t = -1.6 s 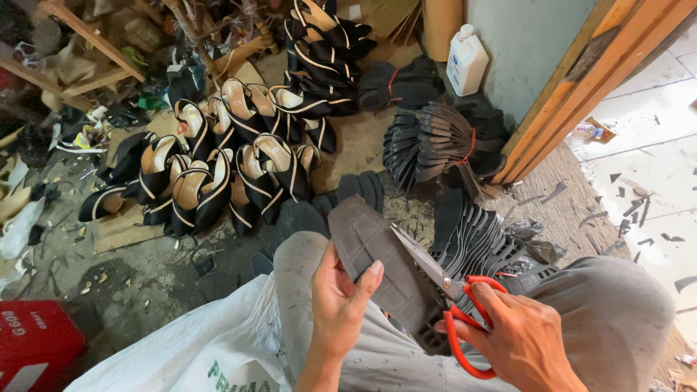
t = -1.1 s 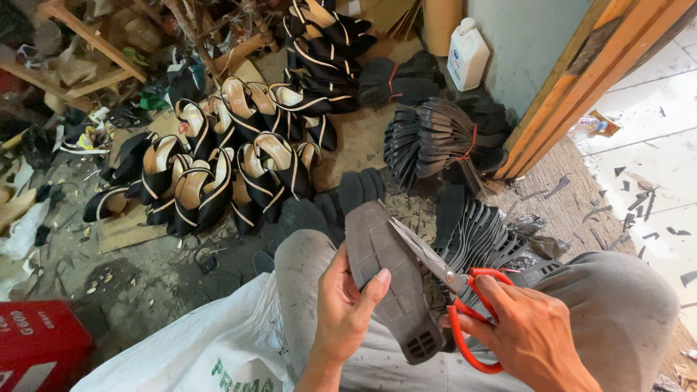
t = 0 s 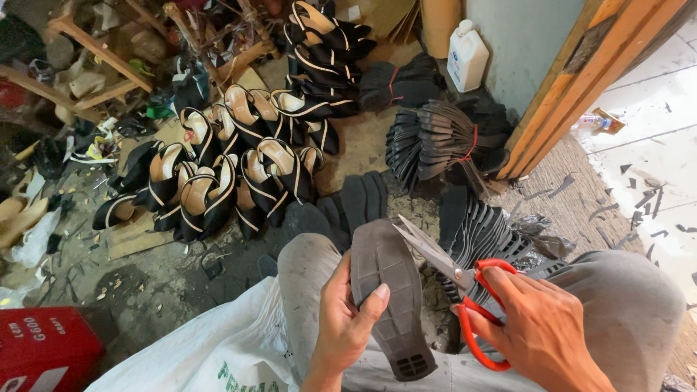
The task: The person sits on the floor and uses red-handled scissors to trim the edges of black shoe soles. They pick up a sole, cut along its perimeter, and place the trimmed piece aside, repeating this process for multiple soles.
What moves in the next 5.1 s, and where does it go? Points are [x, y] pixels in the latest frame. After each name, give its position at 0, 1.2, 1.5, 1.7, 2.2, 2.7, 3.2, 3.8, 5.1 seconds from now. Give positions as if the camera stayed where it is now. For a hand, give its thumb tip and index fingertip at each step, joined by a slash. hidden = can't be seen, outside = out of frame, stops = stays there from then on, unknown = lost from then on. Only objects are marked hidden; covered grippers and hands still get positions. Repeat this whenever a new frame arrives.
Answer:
red-handled scissors: [462, 278] [471, 290] [469, 291] [470, 293] [471, 293] [509, 271] [452, 288] stops
black rubber shoe sole: [392, 296] [355, 320] [355, 327] [353, 328] [351, 330] [328, 165] [306, 254] [333, 248] [346, 257]
left hand: [384, 288]/[382, 250] [351, 316]/[380, 263] [354, 323]/[385, 273] [350, 324]/[382, 273] [351, 328]/[383, 276] [319, 247]/[296, 217] [371, 263]/[317, 233] [377, 270]/[333, 224] [355, 260]/[342, 239]
right hand: [464, 311]/[486, 272] [485, 327]/[502, 280] [487, 325]/[503, 282] [487, 328]/[501, 284] [497, 329]/[502, 283] [501, 299]/[516, 283] [451, 319]/[474, 282] [452, 323]/[471, 286] [456, 320]/[473, 289]

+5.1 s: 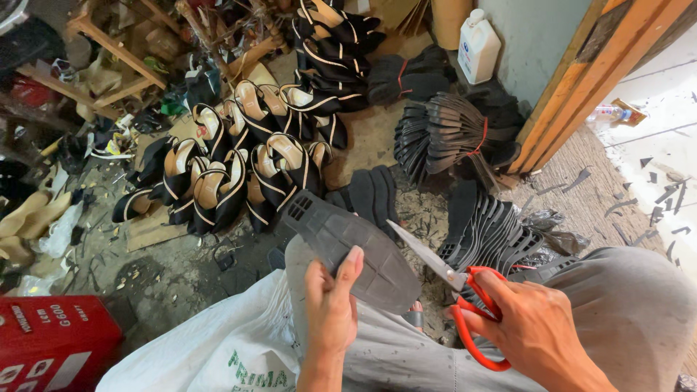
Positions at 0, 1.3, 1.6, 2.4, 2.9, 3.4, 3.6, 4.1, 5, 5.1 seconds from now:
red-handled scissors: [456, 281] [446, 283] [447, 285] [481, 278] [471, 288] [443, 279] [447, 283] [440, 272] [462, 291] [465, 286]
black rubber shoe sole: [351, 250] [346, 250] [348, 251] [359, 252] [362, 256] [379, 268] [379, 266] [392, 300] [341, 310] [341, 310]
left hand: [359, 254]/[347, 233] [381, 271]/[356, 239] [380, 271]/[358, 238] [353, 244]/[344, 229] [349, 242]/[329, 223] [366, 258]/[354, 240] [349, 246]/[351, 239] [382, 260]/[380, 245] [372, 290]/[384, 279] [373, 288]/[386, 276]
right hand: [461, 315]/[480, 284] [447, 319]/[472, 279] [448, 320]/[467, 279] [475, 300]/[490, 297] [469, 317]/[488, 287] [446, 312]/[464, 273] [447, 314]/[468, 279] [442, 309]/[462, 266] [484, 329]/[490, 285] [480, 320]/[494, 277]

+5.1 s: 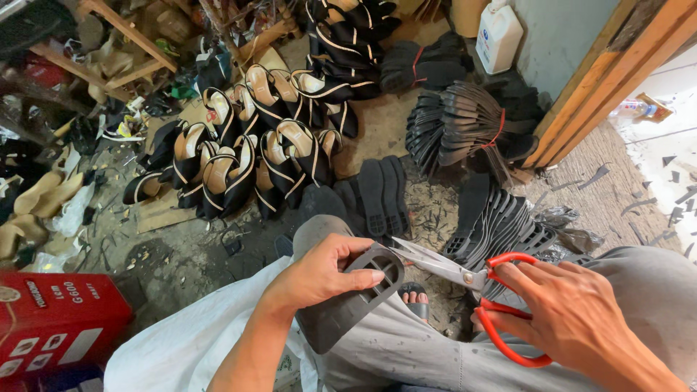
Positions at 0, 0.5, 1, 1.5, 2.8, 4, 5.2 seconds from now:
red-handled scissors: [474, 280] [470, 288] [515, 270] [453, 282] [456, 284] [458, 275] [467, 281]
black rubber shoe sole: [348, 299] [353, 306] [333, 140] [321, 232] [337, 224] [370, 238] [352, 232]
left hand: [381, 279]/[395, 268] [386, 291]/[401, 285] [352, 229]/[330, 185] [379, 240]/[319, 205] [382, 257]/[344, 197] [368, 252]/[360, 237] [352, 246]/[345, 232]
right hand: [487, 315]/[504, 272] [494, 322]/[501, 282] [505, 297]/[519, 285] [451, 315]/[468, 271] [460, 323]/[475, 278] [460, 312]/[479, 267] [468, 312]/[492, 273]

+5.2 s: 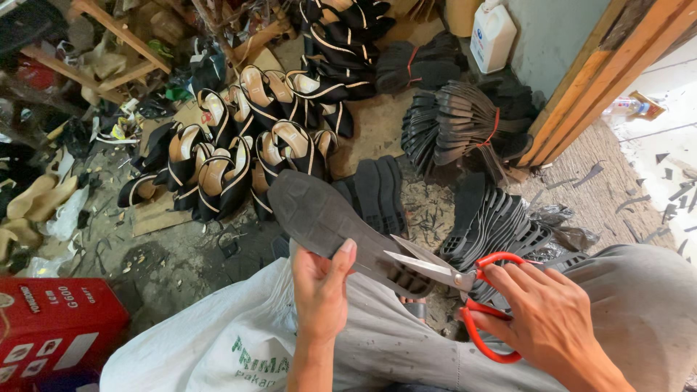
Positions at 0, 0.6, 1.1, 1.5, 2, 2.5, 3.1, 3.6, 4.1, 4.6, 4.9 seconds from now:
red-handled scissors: [463, 281] [480, 265] [461, 274] [484, 262] [492, 259] [520, 249] [566, 237] [570, 254] [581, 254] [511, 294] [508, 299]
black rubber shoe sole: [348, 233] [357, 237] [367, 240] [357, 233] [365, 240] [365, 201] [364, 189] [362, 180] stops
black rubber shoe sole: [467, 209] [467, 209] [467, 209] [467, 209] [467, 209] [467, 209] [467, 209] [467, 209] [481, 217] [372, 217] [351, 217]
left hand: [347, 247]/[340, 233] [351, 250]/[347, 235] [366, 254]/[358, 241] [367, 252]/[361, 245] [359, 244]/[350, 225] [352, 194]/[348, 177] [381, 162]/[364, 141] [460, 238]/[449, 237] [482, 217]/[483, 206] [386, 236]/[380, 222] [359, 230]/[358, 224]
right hand: [465, 312]/[488, 272] [482, 298]/[508, 261] [471, 308]/[488, 271] [479, 293]/[504, 262] [479, 288]/[507, 263] [505, 276]/[528, 264] [550, 252]/[543, 248] [551, 262]/[547, 253] [564, 262]/[552, 256] [519, 330]/[535, 286] [516, 334]/[535, 288]

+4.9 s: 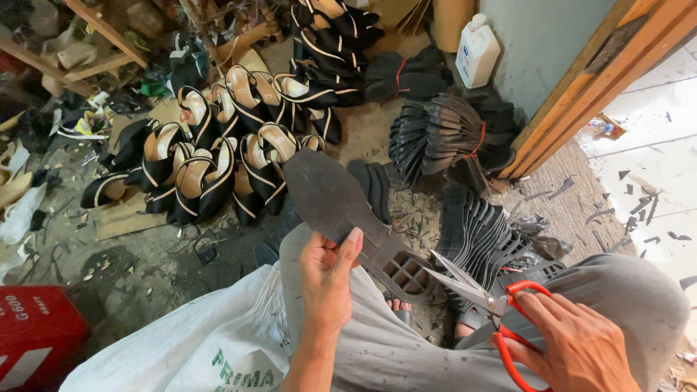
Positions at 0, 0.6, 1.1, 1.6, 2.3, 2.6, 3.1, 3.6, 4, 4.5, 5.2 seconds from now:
red-handled scissors: [495, 306] [479, 290] [466, 282] [465, 280] [457, 273] [454, 278] [459, 274] [453, 278] [449, 274] [450, 271] [459, 269]
black rubber shoe sole: [355, 222] [364, 229] [381, 241] [383, 244] [391, 252] [385, 251] [387, 252] [384, 261] [399, 276] [406, 284] [394, 292]
left hand: [355, 236]/[353, 230] [366, 245]/[363, 242] [371, 245]/[370, 246] [374, 252]/[365, 238] [393, 265]/[381, 252] [380, 257]/[373, 247] [376, 255]/[368, 241] [369, 257]/[366, 243] [386, 263]/[383, 248] [393, 268]/[388, 251] [385, 274]/[381, 241]
right hand: [504, 340]/[521, 295] [483, 322]/[502, 280] [467, 315]/[490, 287] [467, 314]/[488, 273] [457, 307]/[480, 269] [454, 310]/[476, 274] [459, 308]/[483, 273] [457, 312]/[474, 277] [448, 309]/[471, 269] [451, 308]/[470, 265] [462, 305]/[481, 266]

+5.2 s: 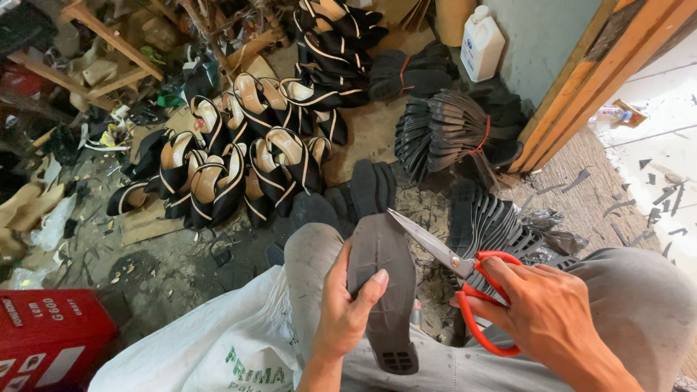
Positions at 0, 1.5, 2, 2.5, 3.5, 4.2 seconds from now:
red-handled scissors: [462, 267] [472, 267] [472, 276] [483, 262] [496, 271] [450, 276]
black rubber shoe sole: [384, 290] [364, 312] [362, 317] [375, 296] [345, 168] [335, 246]
left hand: [383, 273]/[381, 241] [369, 303]/[389, 247] [366, 304]/[386, 252] [376, 283]/[371, 223] [329, 234]/[307, 209] [383, 260]/[324, 220]
right hand: [465, 302]/[484, 263] [486, 304]/[502, 259] [488, 312]/[499, 265] [481, 296]/[507, 257] [487, 300]/[501, 293] [447, 308]/[471, 269]

